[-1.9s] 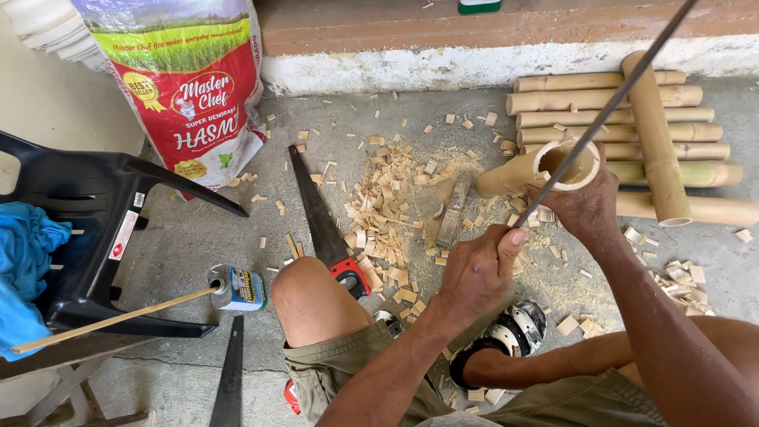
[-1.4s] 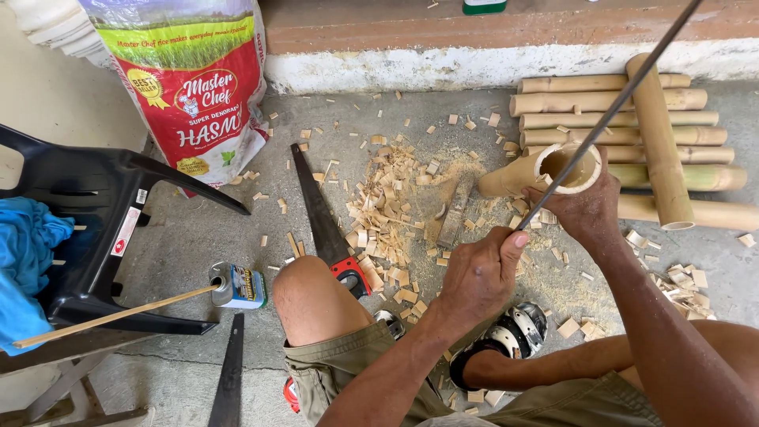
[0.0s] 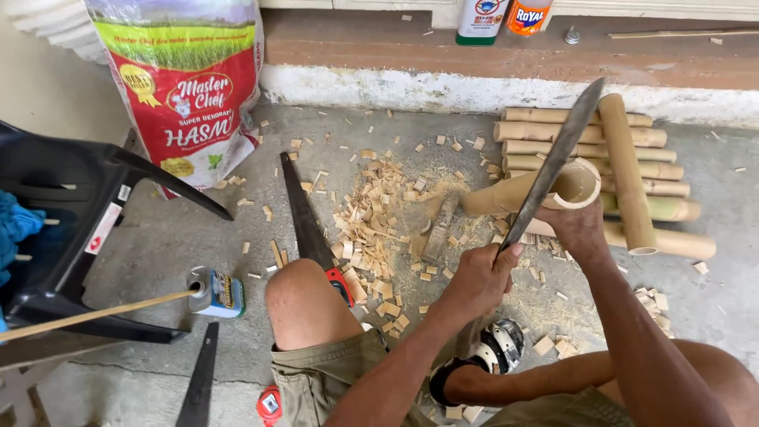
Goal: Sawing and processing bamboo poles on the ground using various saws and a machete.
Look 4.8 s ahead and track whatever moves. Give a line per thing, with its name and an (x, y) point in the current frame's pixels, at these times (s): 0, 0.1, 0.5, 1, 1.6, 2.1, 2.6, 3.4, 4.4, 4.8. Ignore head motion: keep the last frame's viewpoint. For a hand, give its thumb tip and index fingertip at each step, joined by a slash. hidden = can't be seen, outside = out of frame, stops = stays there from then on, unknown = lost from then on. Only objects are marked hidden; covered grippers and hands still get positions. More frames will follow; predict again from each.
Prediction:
long steel machete: (540, 192) (528, 181) (532, 211) (513, 197) (531, 224) (529, 215) (546, 181) (539, 182) (518, 191) (507, 195)
bamboo pole with notched end: (527, 193) (539, 190) (536, 190) (544, 190) (535, 191) (531, 192) (519, 196) (513, 194) (513, 194) (526, 197)
left hand: (516, 249)/(510, 273) (508, 253)/(504, 274) (506, 268)/(510, 295) (500, 266)/(504, 292) (499, 278)/(495, 305) (511, 271)/(506, 296) (504, 246)/(499, 260) (503, 251)/(493, 270) (490, 252)/(485, 273) (481, 246)/(495, 281)
right hand: (525, 208)/(548, 178) (534, 205)/(557, 176) (540, 199)/(561, 177) (541, 199)/(567, 181) (541, 199)/(565, 180) (529, 206)/(553, 181) (505, 212)/(546, 180) (501, 213)/(542, 181) (577, 125)/(582, 89) (524, 220)/(551, 189)

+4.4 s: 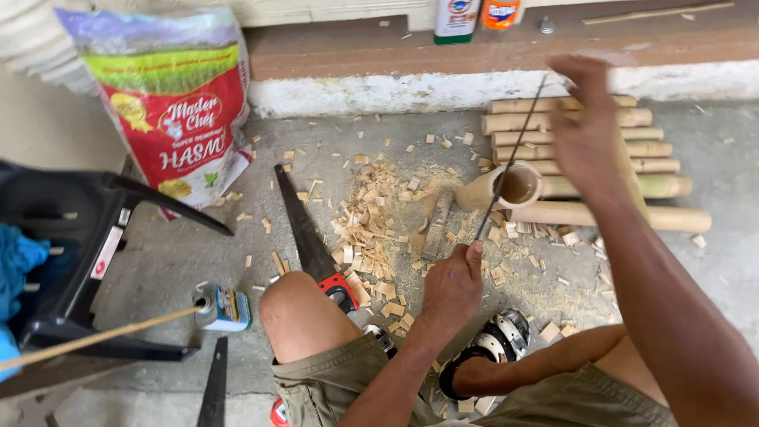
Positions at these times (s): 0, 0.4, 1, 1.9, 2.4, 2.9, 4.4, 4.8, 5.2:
long steel machete: (500, 186) (490, 191) (505, 205) (447, 209) (436, 217) (438, 222) (534, 158) (507, 174) (505, 182)
bamboo pole with notched end: (496, 190) (510, 192) (505, 189) (527, 164) (541, 166) (530, 159) (501, 187) stops
left hand: (478, 248)/(475, 269) (468, 243)/(485, 276) (475, 250)/(489, 289) (430, 261)/(448, 285) (424, 268)/(441, 291) (423, 277)/(440, 298) (492, 242)/(492, 260) (477, 241)/(481, 272) (479, 246)/(474, 268)
right hand: (552, 119)/(554, 84) (509, 214)/(534, 182) (510, 214)/(527, 187) (549, 177)/(576, 132) (550, 156)/(602, 143) (527, 154)/(588, 132) (487, 205)/(528, 170) stops

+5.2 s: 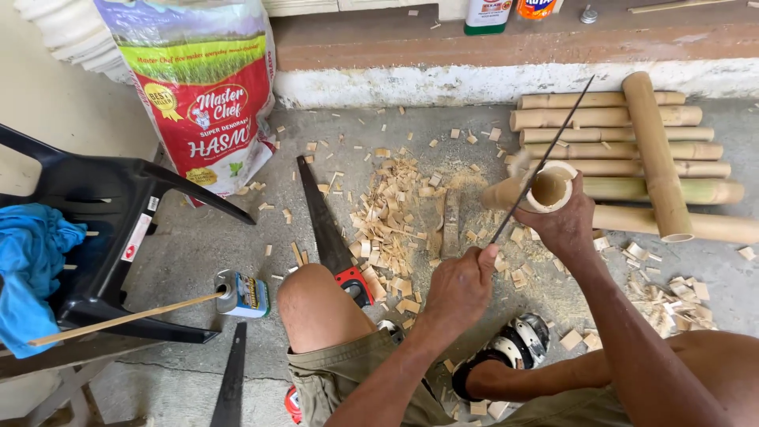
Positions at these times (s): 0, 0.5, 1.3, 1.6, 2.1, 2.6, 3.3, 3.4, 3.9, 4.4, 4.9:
long steel machete: (527, 187) (542, 179) (532, 197) (534, 194) (560, 178) (567, 166) (569, 164) (552, 186) (544, 181) (534, 189) (488, 203)
bamboo pole with notched end: (524, 190) (523, 190) (526, 195) (526, 193) (526, 194) (529, 195) (528, 195) (529, 196) (527, 195) (520, 195) (539, 202)
left hand: (495, 252)/(491, 274) (501, 256)/(497, 271) (496, 256)/(493, 281) (498, 257)/(494, 280) (509, 255)/(505, 273) (512, 252)/(509, 267) (512, 251)/(505, 266) (510, 251)/(503, 270) (504, 255)/(495, 274) (501, 253)/(496, 278) (471, 257)/(492, 293)
right hand: (507, 212)/(553, 175) (508, 213)/(552, 177) (513, 214)/(556, 180) (512, 213)/(557, 178) (516, 216)/(560, 181) (514, 215)/(559, 179) (517, 214)/(560, 177) (516, 214)/(559, 178) (644, 105)/(647, 80) (594, 183)/(612, 144) (541, 226)/(574, 190)

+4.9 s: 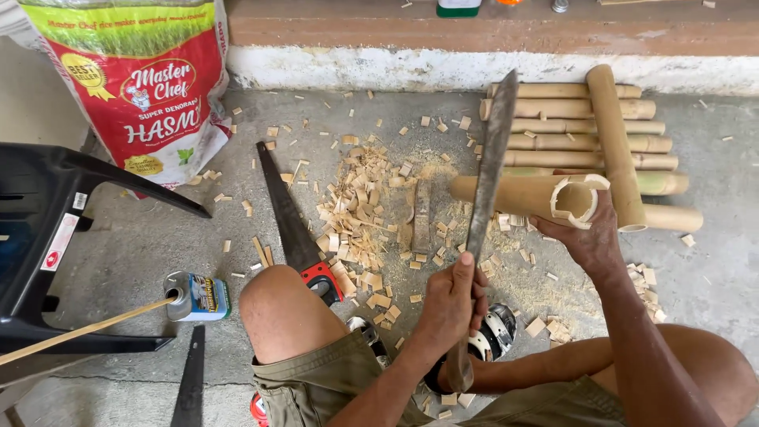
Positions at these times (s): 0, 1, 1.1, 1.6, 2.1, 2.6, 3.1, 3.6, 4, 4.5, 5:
long steel machete: (483, 199) (539, 191) (551, 186) (555, 172) (539, 181) (516, 186) (482, 207) (532, 214) (527, 212) (527, 221) (579, 161)
bamboo pole with notched end: (529, 196) (525, 187) (524, 191) (520, 186) (526, 189) (511, 188) (525, 196) (527, 194) (529, 191) (530, 187) (522, 186)
left hand: (466, 259)/(487, 294) (500, 264)/(494, 289) (506, 261)/(496, 280) (506, 257)/(499, 272) (501, 253)/(488, 272) (488, 256)/(481, 279) (469, 264)/(485, 297) (494, 272)/(504, 310) (490, 269)/(500, 308) (491, 272)/(500, 312) (517, 253)/(506, 271)
right hand: (531, 221)/(563, 183) (518, 210)/(563, 174) (513, 211)/(559, 176) (507, 211)/(551, 176) (639, 113)/(648, 84) (577, 145)/(589, 100) (527, 220)/(570, 184) (529, 219)/(576, 183) (532, 210)/(578, 174) (532, 201)/(585, 163) (513, 203)/(565, 171)

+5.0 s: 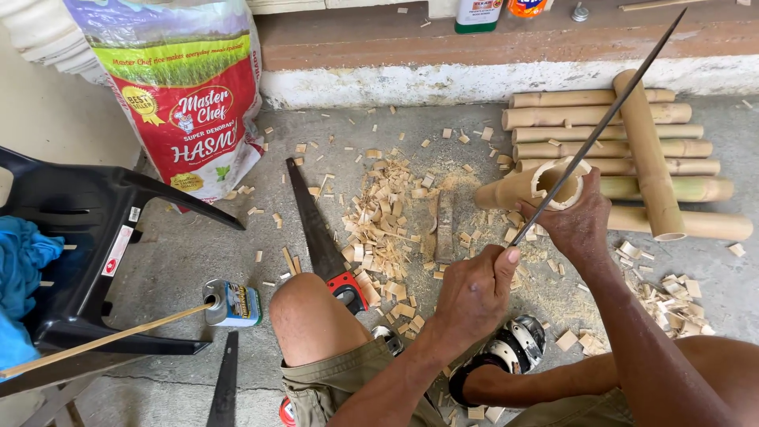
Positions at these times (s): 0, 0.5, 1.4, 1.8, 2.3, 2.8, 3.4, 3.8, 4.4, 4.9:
long steel machete: (574, 163) (567, 165) (538, 184) (541, 185) (545, 178) (546, 181) (496, 190) (510, 217) (512, 218) (520, 231)
left hand: (513, 253)/(507, 271) (511, 255)/(506, 270) (503, 259)/(495, 280) (502, 256)/(497, 273) (503, 258)/(498, 277) (505, 260)/(498, 278) (474, 253)/(493, 285) (476, 270)/(494, 308) (478, 271)/(494, 308) (481, 277)/(493, 317)
right hand: (517, 206)/(570, 174) (514, 207)/(564, 176) (511, 212)/(561, 180) (510, 212)/(561, 181) (511, 211)/(562, 183) (512, 211)/(562, 182) (528, 206)/(582, 170) (534, 199)/(593, 162) stops

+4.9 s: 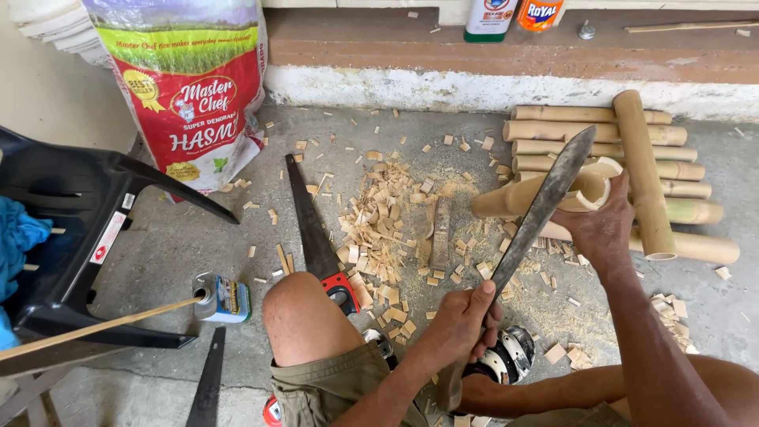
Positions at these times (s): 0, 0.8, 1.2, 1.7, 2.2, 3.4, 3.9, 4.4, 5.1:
long steel machete: (525, 235) (501, 235) (434, 265) (393, 266) (448, 234) (528, 183) (569, 177) (572, 171) (564, 166)
bamboo pole with notched end: (541, 195) (521, 202) (475, 262) (552, 158) (521, 173) (517, 194) stops
left hand: (486, 278)/(494, 319) (468, 276)/(481, 319) (418, 302)/(440, 337) (384, 304)/(410, 334) (430, 296)/(441, 317) (498, 256)/(492, 272) (514, 267)/(509, 277) stops
right hand: (538, 205)/(596, 167) (528, 224)/(557, 194) (476, 237)/(467, 246) (507, 184)/(523, 170) (510, 185)/(532, 151) (500, 211)/(537, 174) (506, 212)/(548, 174) stops

